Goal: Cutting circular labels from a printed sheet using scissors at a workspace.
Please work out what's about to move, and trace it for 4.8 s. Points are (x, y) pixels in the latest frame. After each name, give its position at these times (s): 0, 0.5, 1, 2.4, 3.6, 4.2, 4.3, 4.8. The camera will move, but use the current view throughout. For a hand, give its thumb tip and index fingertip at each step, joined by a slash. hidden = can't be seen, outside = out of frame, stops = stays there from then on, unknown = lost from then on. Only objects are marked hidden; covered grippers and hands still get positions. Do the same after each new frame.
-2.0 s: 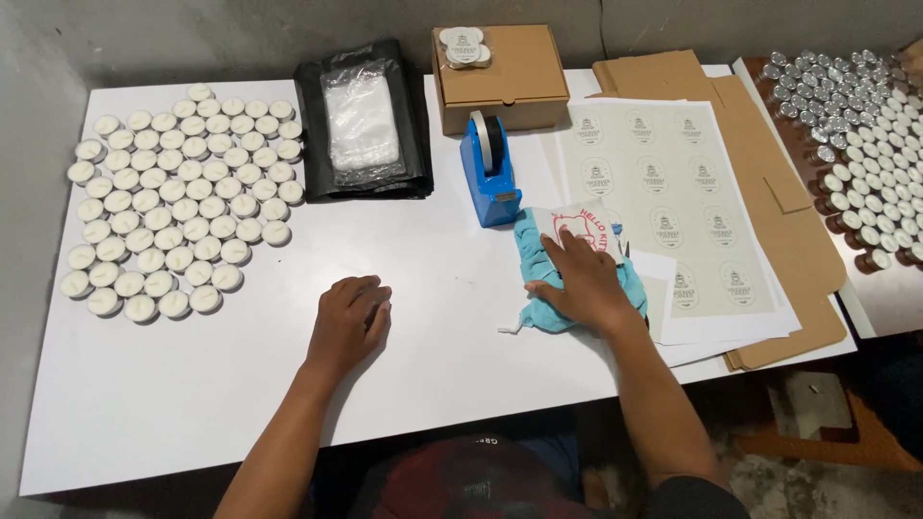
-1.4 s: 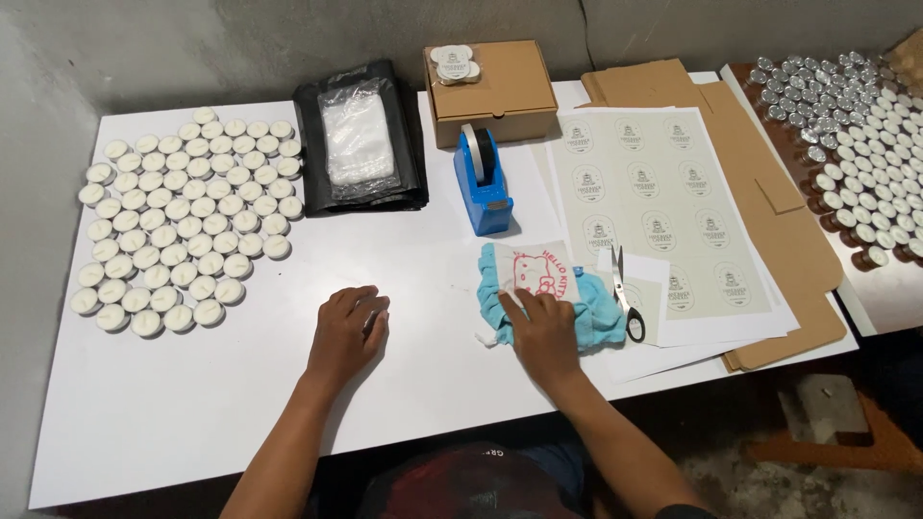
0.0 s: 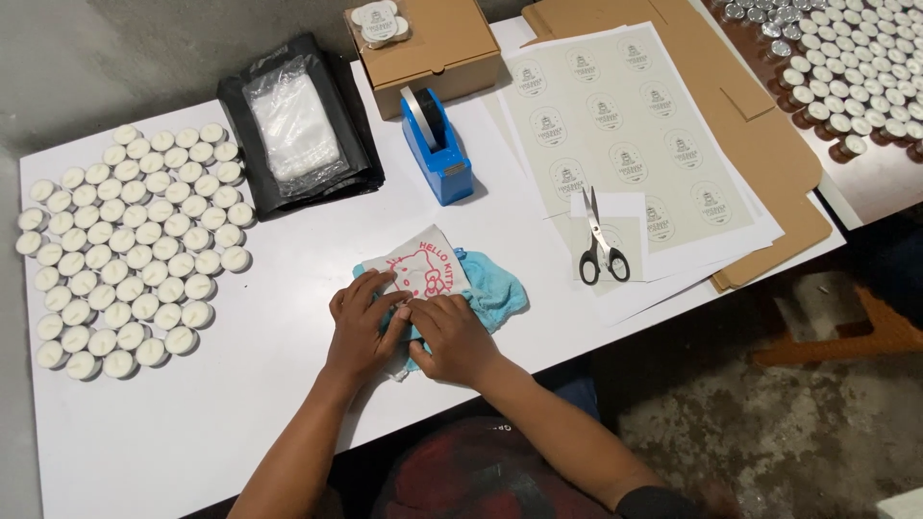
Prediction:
blue and white Hello Kitty cloth: (437, 296) (426, 300) (371, 313) (306, 357) stops
black-handled scissors: (597, 238) (597, 238) (600, 239) (666, 234) (593, 268) (652, 259) (659, 257) (725, 242)
small paper scrap with oval hole: (611, 238) (611, 238) (611, 238) (616, 241) (585, 271) stops
left hand: (406, 311)/(407, 296) (411, 327)/(399, 301) (379, 312)/(377, 287) (602, 259)/(595, 189) (580, 191)/(547, 178) (570, 230)/(557, 173) stops
right hand: (411, 337)/(404, 312) (469, 309)/(466, 296) (616, 268)/(624, 255) (642, 269)/(671, 246) (599, 308)/(604, 274) (624, 299)/(650, 275) (630, 299)/(656, 276) (679, 275)/(717, 261)

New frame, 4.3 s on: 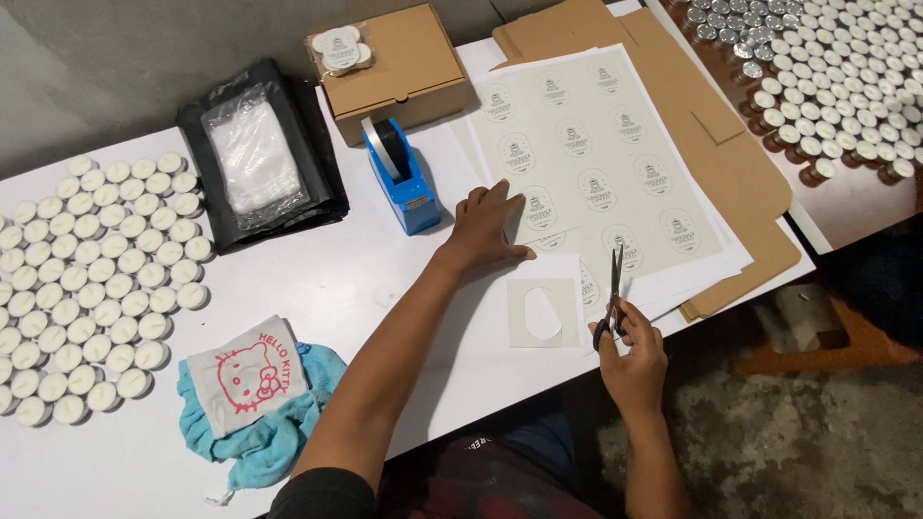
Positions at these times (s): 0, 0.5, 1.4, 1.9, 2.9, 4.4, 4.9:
black-handled scissors: (613, 300) (679, 282) (725, 237) (728, 244) (653, 281) (592, 309) (616, 309)
label sheet with one corner cut out: (591, 176) (591, 176) (591, 176) (591, 176) (591, 176) (555, 187) (577, 159)
left hand: (536, 258)/(522, 201) (538, 257)/(520, 200) (530, 255)/(523, 200) (532, 263)/(521, 204) (545, 272)/(534, 208) (497, 211)/(500, 193) (353, 332)/(351, 309)
right hand: (595, 330)/(620, 307) (645, 305)/(682, 291) (694, 264)/(737, 244) (692, 267)/(741, 252) (648, 298)/(666, 275) (619, 309)/(609, 299) (638, 303)/(638, 300)

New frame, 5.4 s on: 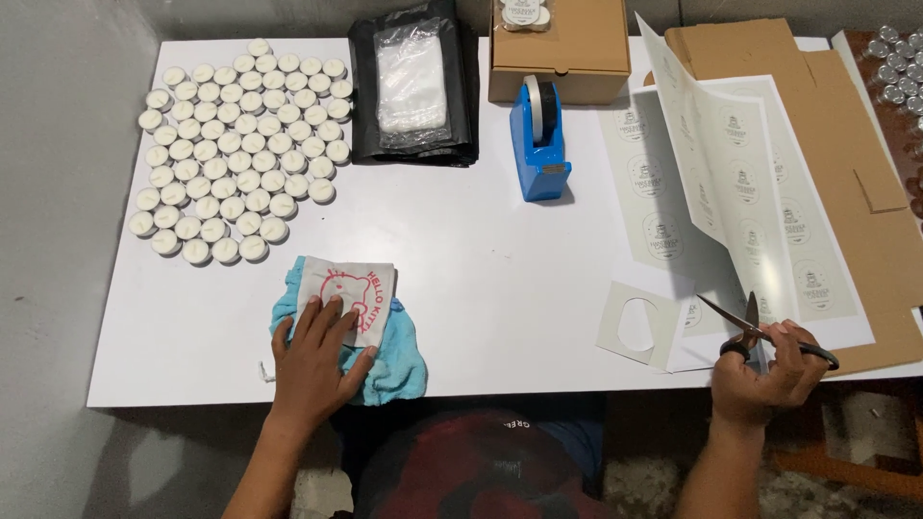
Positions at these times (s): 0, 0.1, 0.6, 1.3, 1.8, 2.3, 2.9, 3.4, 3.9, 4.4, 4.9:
blue and white Hello Kitty cloth: (346, 329) (350, 327) (395, 264) (394, 223) stops
black-handled scissors: (751, 330) (748, 329) (745, 335) (748, 333) (751, 334) (745, 332) (769, 354) (736, 356) (697, 366) (655, 341) (627, 320)
blue tape dispenser: (539, 141) (539, 141) (539, 141) (539, 141) (543, 138) (555, 129) (556, 122) stops
label sheet with one corner cut out: (718, 195) (716, 194) (719, 207) (728, 208) (734, 212) (730, 203) (751, 203) (730, 209) (705, 208) (568, 151) (450, 271)
left hand: (371, 352)/(354, 313) (375, 345)/(357, 310) (415, 270)/(401, 249) (543, 214)/(495, 170) (563, 194)/(518, 161) (535, 184)/(521, 136) (513, 130)/(506, 75) (592, 149)/(597, 165) (634, 202)/(641, 174) (497, 229)/(484, 177) (452, 380)/(429, 343)
right hand: (774, 338)/(773, 331) (770, 345)/(769, 330) (769, 350)/(766, 333) (771, 357)/(773, 334) (770, 361)/(777, 334) (762, 363)/(769, 331) (789, 356)/(790, 353) (756, 354)/(761, 357) (717, 373)/(716, 365) (668, 325)/(659, 334) (636, 292)/(634, 312)

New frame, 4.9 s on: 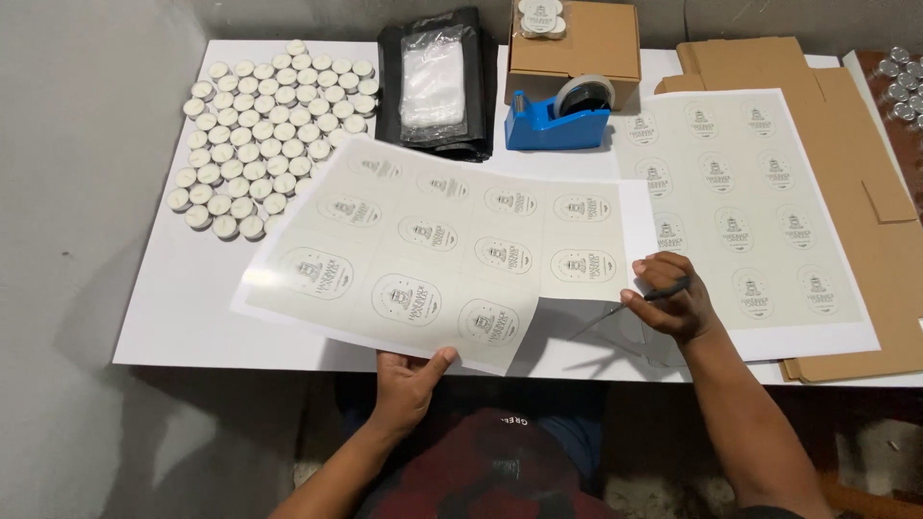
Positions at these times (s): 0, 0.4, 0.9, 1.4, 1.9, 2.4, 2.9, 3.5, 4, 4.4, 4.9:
black-handled scissors: (623, 304) (622, 284) (661, 298) (617, 323) (615, 322) (600, 344) (588, 357) (587, 361) (587, 352) (578, 348) (576, 343)
label sheet with one corner cut out: (454, 245) (463, 255) (470, 244) (473, 246) (475, 243) (476, 243) stops
left hand: (451, 351)/(432, 317) (473, 355)/(445, 332) (481, 345)/(469, 365) (461, 335)/(467, 346) (465, 337)/(458, 353) (476, 336)/(470, 351) (451, 332)/(444, 357) (475, 339)/(480, 340) (486, 335)/(491, 337) (479, 335)/(493, 352) (470, 336)/(459, 364)
right hand: (633, 279)/(629, 295) (636, 271)/(628, 272) (662, 324)/(651, 296) (593, 351)/(596, 324) (591, 366)/(597, 329) (594, 389)/(584, 350) (594, 393)/(578, 371) (589, 390)/(574, 367) (588, 369)/(573, 360) (574, 368)/(564, 357) (576, 360)/(564, 353)

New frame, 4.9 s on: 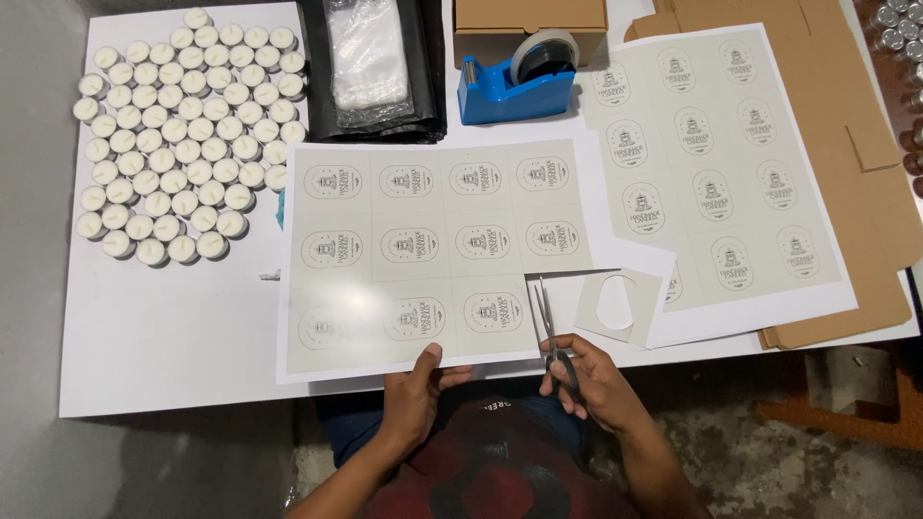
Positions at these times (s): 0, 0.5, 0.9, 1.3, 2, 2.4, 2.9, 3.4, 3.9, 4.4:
black-handled scissors: (551, 342) (533, 313) (530, 316) (532, 321) (529, 312) (530, 307) (524, 297) stops
left hand: (439, 347)/(430, 380) (434, 362)/(457, 370) (451, 355)/(447, 339) (450, 355)/(439, 332) (460, 360)/(462, 343) (460, 360)/(467, 348) (455, 350)/(459, 340) (452, 353)/(450, 335) (456, 355)/(454, 359) (456, 358)/(458, 362)
right hand: (551, 363)/(540, 351) (535, 340)/(525, 335) (527, 346)/(519, 329) (530, 354)/(524, 341) (526, 347)/(521, 325) (525, 341)/(522, 320) (519, 343)/(516, 303) (520, 332)/(512, 314) stops

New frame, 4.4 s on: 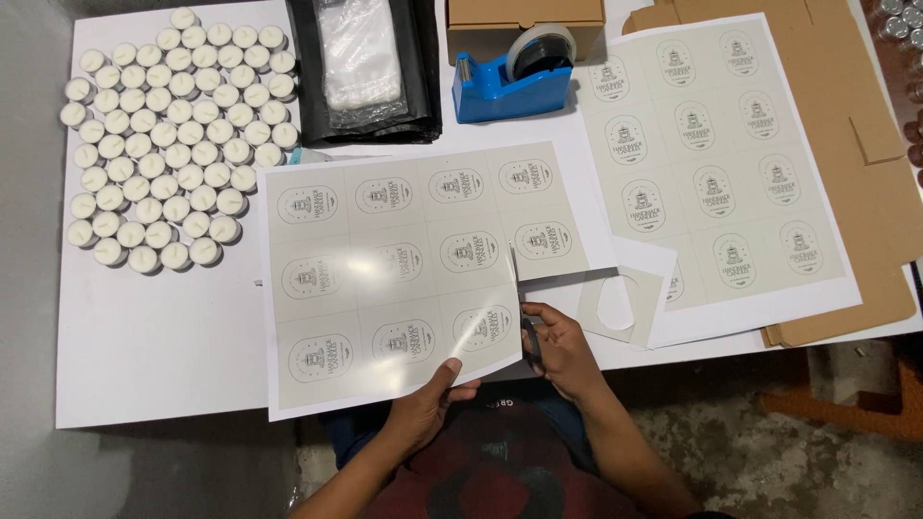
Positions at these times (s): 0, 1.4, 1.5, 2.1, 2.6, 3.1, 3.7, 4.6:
black-handled scissors: (521, 303) (517, 303) (539, 340) (615, 265) (603, 257) (603, 257) (603, 257) (609, 276)
label sheet with one corner cut out: (430, 261) (428, 260) (404, 250) (427, 258) (424, 258) (423, 256) (421, 239) (426, 255)
left hand: (456, 361)/(458, 364) (452, 356)/(449, 352) (439, 340)/(435, 328) (454, 353)/(460, 354) (451, 349)/(460, 351) (454, 351)/(471, 363) (457, 353)/(448, 340) (445, 351)/(469, 356)
right hand: (518, 334)/(513, 312) (524, 342)/(523, 324) (555, 379)/(551, 359) (637, 306)/(643, 276) unknown

